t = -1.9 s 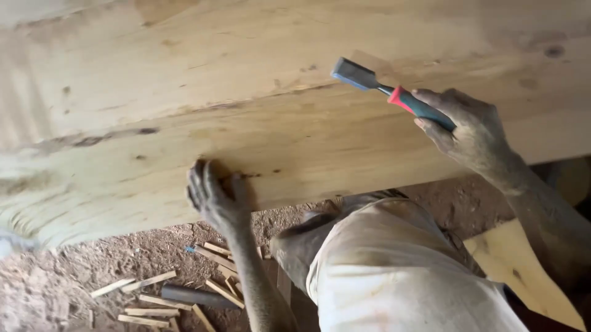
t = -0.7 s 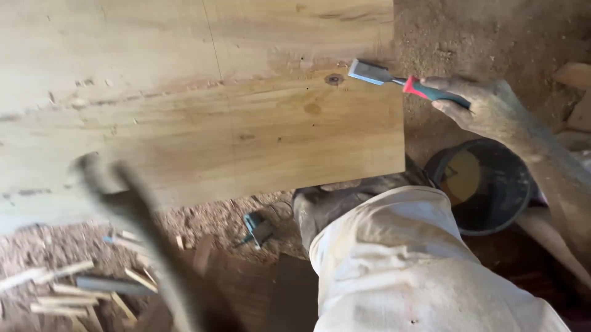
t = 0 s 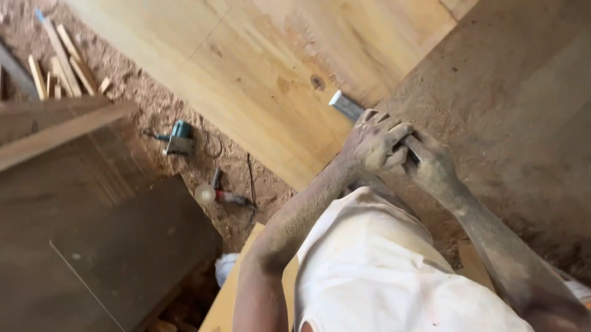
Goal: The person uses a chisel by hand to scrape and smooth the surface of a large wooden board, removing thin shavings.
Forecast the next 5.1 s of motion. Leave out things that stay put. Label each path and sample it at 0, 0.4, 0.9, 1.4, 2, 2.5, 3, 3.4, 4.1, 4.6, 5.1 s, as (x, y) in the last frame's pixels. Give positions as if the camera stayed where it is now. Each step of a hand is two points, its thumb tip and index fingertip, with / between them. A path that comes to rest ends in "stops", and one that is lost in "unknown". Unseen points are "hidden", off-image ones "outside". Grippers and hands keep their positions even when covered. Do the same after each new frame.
wood chisel with red and dark teal handle: (374, 127) (388, 119) (392, 106) (347, 61) (396, 104) (390, 91) (399, 102) (376, 99) (354, 76) (342, 75) (329, 62)
left hand: (402, 153)/(408, 130) (415, 141)/(421, 125) (423, 99)/(428, 92) (395, 55)/(390, 52) (431, 95)/(427, 92) (417, 66)/(409, 76) (435, 74)/(422, 85) (403, 67)/(398, 75) (381, 45)/(373, 59) (361, 30)/(356, 45) (344, 17)/(336, 34)
right hand: (403, 149)/(402, 136) (414, 141)/(412, 122) (415, 122)/(410, 111) (386, 85)/(385, 76) (421, 118)/(413, 102) (417, 110)/(408, 98) (414, 113)/(410, 103) (404, 114)/(397, 105) (382, 91)/(379, 84) (369, 90)/(367, 85) (342, 71)/(342, 63)

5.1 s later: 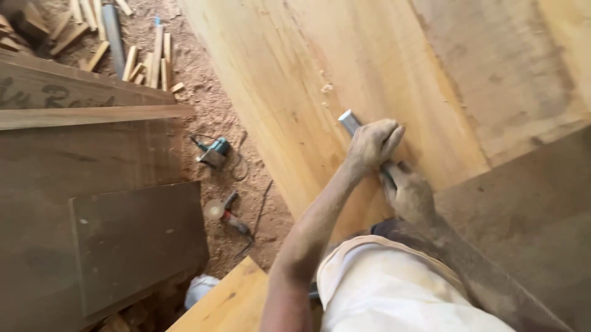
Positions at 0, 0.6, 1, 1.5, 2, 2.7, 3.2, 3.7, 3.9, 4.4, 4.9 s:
wood chisel with red and dark teal handle: (372, 152) (334, 75) (325, 60) (312, 36) (313, 51) (287, 4) outside outside outside outside outside
left hand: (401, 129)/(388, 136) (356, 42)/(348, 57) (344, 24)/(337, 39) outside/(323, 11) (331, 6)/(321, 25) outside outside outside outside outside outside
right hand: (379, 163)/(382, 156) (357, 104)/(357, 95) (342, 80)/(341, 71) (332, 63)/(331, 53) (327, 65)/(330, 58) (305, 23)/(305, 14) (288, 2)/outside outside (293, 14)/(289, 0) outside outside

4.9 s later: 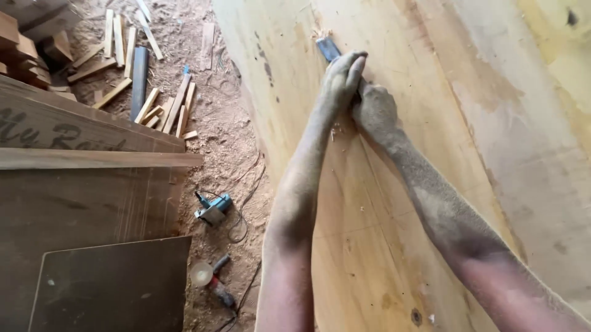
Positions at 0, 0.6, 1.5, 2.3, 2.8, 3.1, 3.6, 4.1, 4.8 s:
wood chisel with red and dark teal handle: (346, 74) (354, 88) (340, 51) (336, 45) (350, 41) outside (342, 30) (404, 145) (419, 184)
left hand: (361, 62)/(365, 55) (347, 128)/(331, 104) (350, 145)/(337, 118) (345, 143)/(336, 121) (348, 143)/(341, 118) (350, 144)/(341, 121) (346, 140)/(342, 121) (343, 143)/(343, 136) (346, 147)/(346, 139)
right hand: (362, 97)/(359, 92) (363, 102)/(361, 84) (347, 60)/(345, 46) (345, 56)/(341, 42) (351, 48)/(349, 38) outside (357, 52)/(354, 44) (416, 166)/(415, 145) (423, 198)/(420, 173)

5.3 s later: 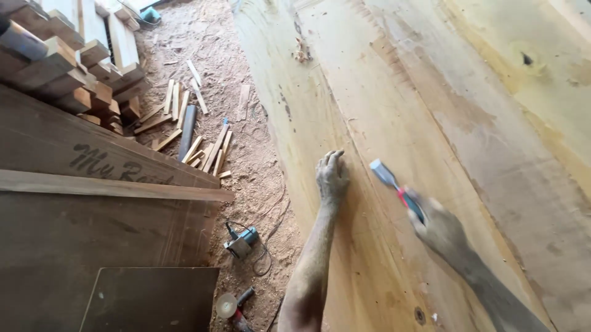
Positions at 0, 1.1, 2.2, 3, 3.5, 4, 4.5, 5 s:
wood chisel with red and dark teal handle: (402, 194) (373, 143) (393, 180) (390, 176) (374, 147) (404, 217) (396, 222) (401, 256)
left hand: (342, 160)/(342, 150) (385, 154)/(386, 134) (403, 190)/(409, 178) (399, 186)/(404, 176) (381, 152)/(382, 141) (412, 229)/(414, 216) (404, 227)/(410, 219) (403, 264)/(410, 254)
right hand: (412, 213)/(408, 188) (385, 159)/(382, 146) (404, 199)/(401, 186) (402, 189)/(402, 178) (382, 154)/(383, 143) (418, 244)/(416, 229) (408, 247)/(405, 231) (410, 283)/(411, 265)

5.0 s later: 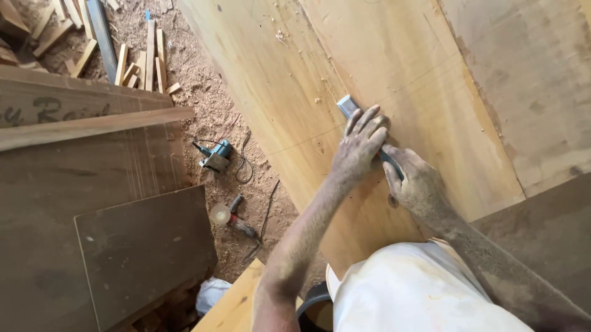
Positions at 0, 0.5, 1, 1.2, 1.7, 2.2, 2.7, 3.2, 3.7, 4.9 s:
wood chisel with red and dark teal handle: (375, 140) (357, 112) (357, 127) (351, 112) (352, 118) (350, 123) (370, 148) (365, 133) (352, 105) (345, 109)
left hand: (378, 149)/(384, 135) (365, 127)/(370, 104) (363, 134)/(373, 126) (361, 102)/(363, 106) (370, 103)/(364, 116) (367, 102)/(360, 112) (394, 139)/(389, 140) (385, 122)/(382, 125) (366, 90)/(365, 100) (354, 78)/(359, 91)
right hand: (386, 164)/(386, 146) (370, 135)/(369, 118) (370, 151)/(370, 132) (363, 140)/(365, 127) (364, 146)/(365, 130) (362, 145)/(362, 131) (384, 166)/(372, 156) (373, 157)/(375, 141) (363, 128)/(358, 120) (357, 131)/(349, 119)

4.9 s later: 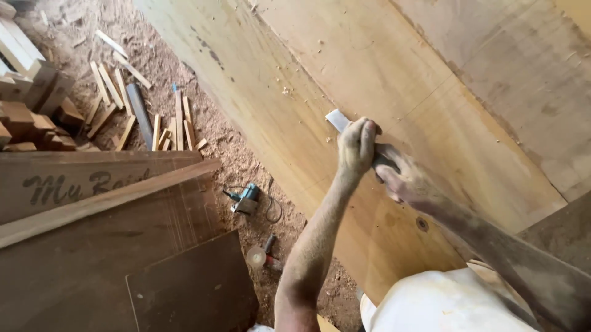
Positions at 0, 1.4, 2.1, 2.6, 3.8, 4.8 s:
wood chisel with red and dark teal handle: (365, 147) (366, 161) (355, 134) (353, 136) (345, 103) (327, 89)
left hand: (369, 118)/(375, 127) (369, 132)/(376, 139) (357, 100)/(364, 109) (355, 109)/(364, 116) (339, 71)/(350, 83) (324, 56)/(334, 66)
right hand: (381, 165)/(370, 154) (381, 171)/(371, 157) (372, 148)/(363, 136) (373, 152)/(360, 141) (362, 115)/(354, 103) (341, 97)/(332, 89)

